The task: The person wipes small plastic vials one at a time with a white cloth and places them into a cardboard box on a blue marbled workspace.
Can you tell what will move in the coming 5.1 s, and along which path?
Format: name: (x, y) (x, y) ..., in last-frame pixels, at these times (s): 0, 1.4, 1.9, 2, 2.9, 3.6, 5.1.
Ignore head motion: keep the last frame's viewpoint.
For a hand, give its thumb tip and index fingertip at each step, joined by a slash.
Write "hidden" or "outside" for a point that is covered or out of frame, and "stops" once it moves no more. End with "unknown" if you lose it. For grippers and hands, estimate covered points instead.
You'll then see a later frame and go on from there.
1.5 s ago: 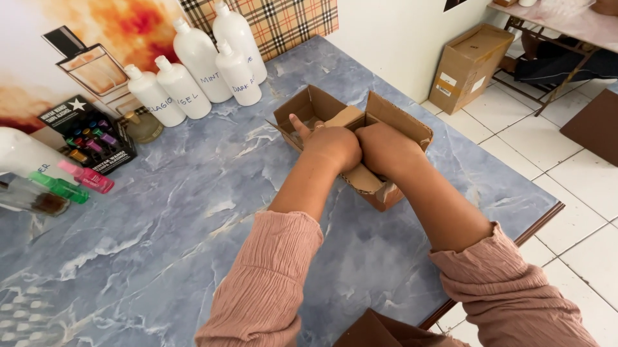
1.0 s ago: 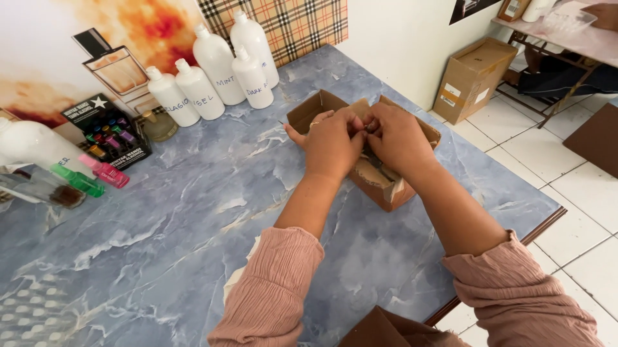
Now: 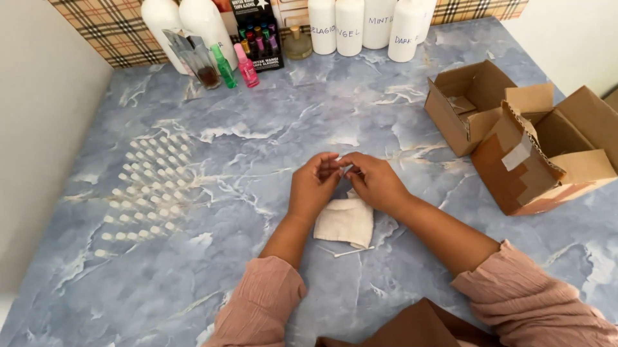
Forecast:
white cloth: (345, 223) (349, 180) (351, 183) (353, 182) (353, 160) (337, 176) (343, 181)
small clear vial: (336, 167) (319, 164) (320, 165) (320, 164) (322, 163) (322, 166) (327, 169)
left hand: (341, 174)/(338, 155) (328, 163)/(321, 149) (329, 164)/(322, 150) (329, 164)/(322, 150) (330, 165)/(324, 150) (332, 165)/(326, 152) (334, 165)/(333, 156)
right hand: (350, 173)/(339, 162) (370, 178)/(360, 142) (360, 178)/(370, 168) (364, 172)/(369, 170) (359, 153)/(370, 152) (346, 164)/(337, 159) (346, 165)/(343, 159)

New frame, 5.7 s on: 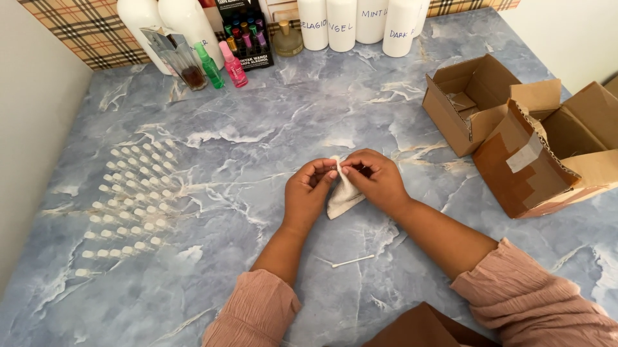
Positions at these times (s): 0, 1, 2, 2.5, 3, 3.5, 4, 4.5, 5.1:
right hand: (344, 168)/(342, 166) (341, 174)/(340, 163) (342, 177)/(343, 163) (339, 180)/(340, 167) (345, 170)/(345, 159) (337, 179)/(335, 172) (342, 172)/(340, 160) (341, 182)/(341, 165) (342, 167)/(343, 160)

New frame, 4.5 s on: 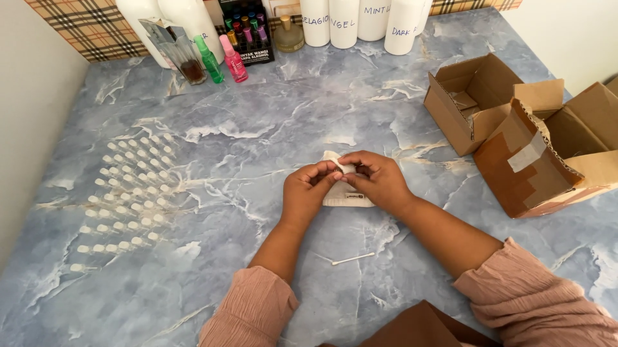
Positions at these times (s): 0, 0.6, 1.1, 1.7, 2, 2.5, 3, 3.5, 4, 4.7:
white cloth: (343, 190) (349, 190) (346, 193) (347, 190) (348, 192) (337, 210) (352, 226) stops
cotton swab: (352, 258) (352, 258) (352, 258) (352, 258) (352, 258) (352, 258) (352, 258) hidden hidden (318, 242)
small clear vial: (330, 173) (334, 167) (333, 165) (331, 167) (334, 166) (307, 159) (307, 159) (309, 159) (312, 159) (313, 162)
left hand: (342, 174)/(336, 166) (342, 174)/(335, 162) (337, 169)/(334, 155) (337, 169)/(333, 158) (340, 169)/(336, 159) (315, 160)/(311, 148) (318, 162)/(312, 148) (320, 162)/(316, 149) stops
right hand: (341, 180)/(341, 164) (343, 165)/(343, 158) (340, 171)/(340, 159) (340, 167)/(339, 158) (341, 165)/(341, 158) (330, 200)/(326, 190) (337, 252)/(335, 239) (345, 255)/(345, 251) (339, 255)/(337, 254) (326, 203)/(324, 196)

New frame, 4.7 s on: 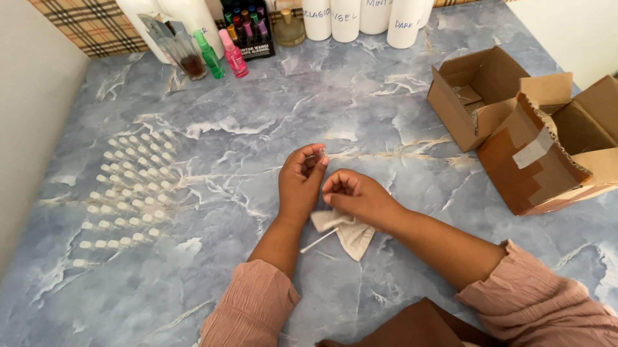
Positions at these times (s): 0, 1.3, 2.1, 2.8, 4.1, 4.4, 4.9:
cotton swab: (320, 240) (343, 167) (343, 161) (344, 164) stops
small clear vial: (315, 158) (331, 168) stops
left hand: (324, 159)/(321, 147) (344, 173)/(344, 159) (334, 169)/(331, 153) (337, 171)/(335, 156) stops
right hand: (327, 200)/(325, 193) (353, 164)/(352, 164) (358, 164)/(351, 159) (356, 165)/(357, 163) stops

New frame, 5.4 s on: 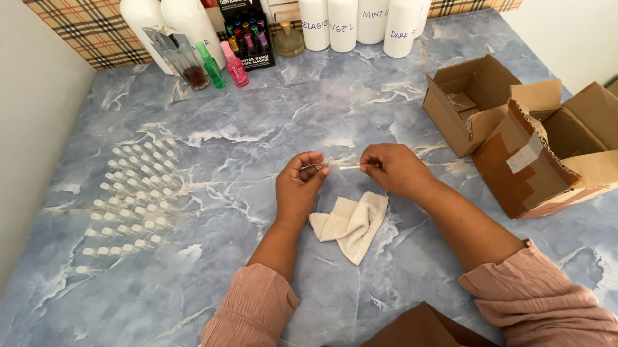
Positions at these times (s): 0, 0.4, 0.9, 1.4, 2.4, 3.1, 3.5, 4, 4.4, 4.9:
white cloth: (351, 225) (351, 225) (340, 245) (344, 215) (345, 221) (362, 233) stops
cotton swab: (353, 167) (330, 211) (351, 257) stops
small clear vial: (314, 166) (311, 165) (313, 164) (313, 163) (322, 164) (334, 168) (336, 168) (348, 177) (377, 161) hidden
left hand: (326, 171)/(320, 156) (324, 166)/(317, 153) (321, 166)/(318, 152) (324, 166)/(319, 153) (332, 169)/(326, 156) (334, 175)/(332, 157) (334, 177)/(332, 158) (318, 181)/(322, 153) (320, 163)/(314, 139) (467, 89)/(477, 79)
right hand: (365, 166)/(364, 165) (344, 209)/(342, 205) (358, 258)/(339, 234) (353, 215)/(347, 210) (341, 227)/(335, 212) (346, 176)/(341, 167) (347, 179)/(343, 167) (345, 182)/(348, 177) (372, 166)/(371, 163) (491, 61)/(497, 54)

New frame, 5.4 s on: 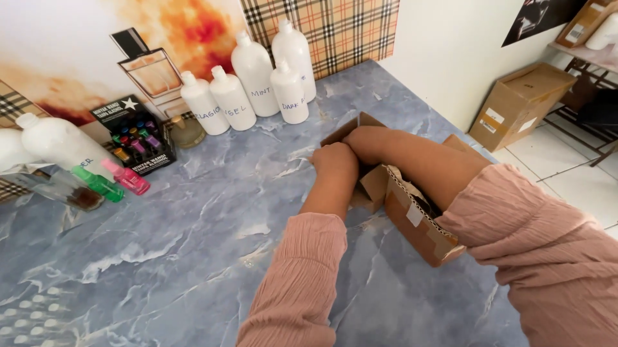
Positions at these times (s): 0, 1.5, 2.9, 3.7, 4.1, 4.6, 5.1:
white cloth: (278, 343) (278, 343) (280, 316) (292, 327) (291, 329) (284, 328) (279, 320)
thin clear plastic vial applicator: hidden (292, 233) (257, 324) (257, 325) (256, 324) (230, 320) (253, 314)
left hand: (342, 160)/(342, 165) (296, 246)/(296, 227) (257, 330)/(254, 318) (260, 325)/(256, 317) (259, 325)/(256, 315) (228, 319)/(231, 306) (267, 329)/(255, 300)
right hand: (363, 156)/(362, 154) (309, 229)/(295, 208) (279, 300)/(290, 299) (277, 313)/(277, 292) (275, 318)/(277, 296) (278, 321)/(278, 301) (275, 320)/(273, 297)

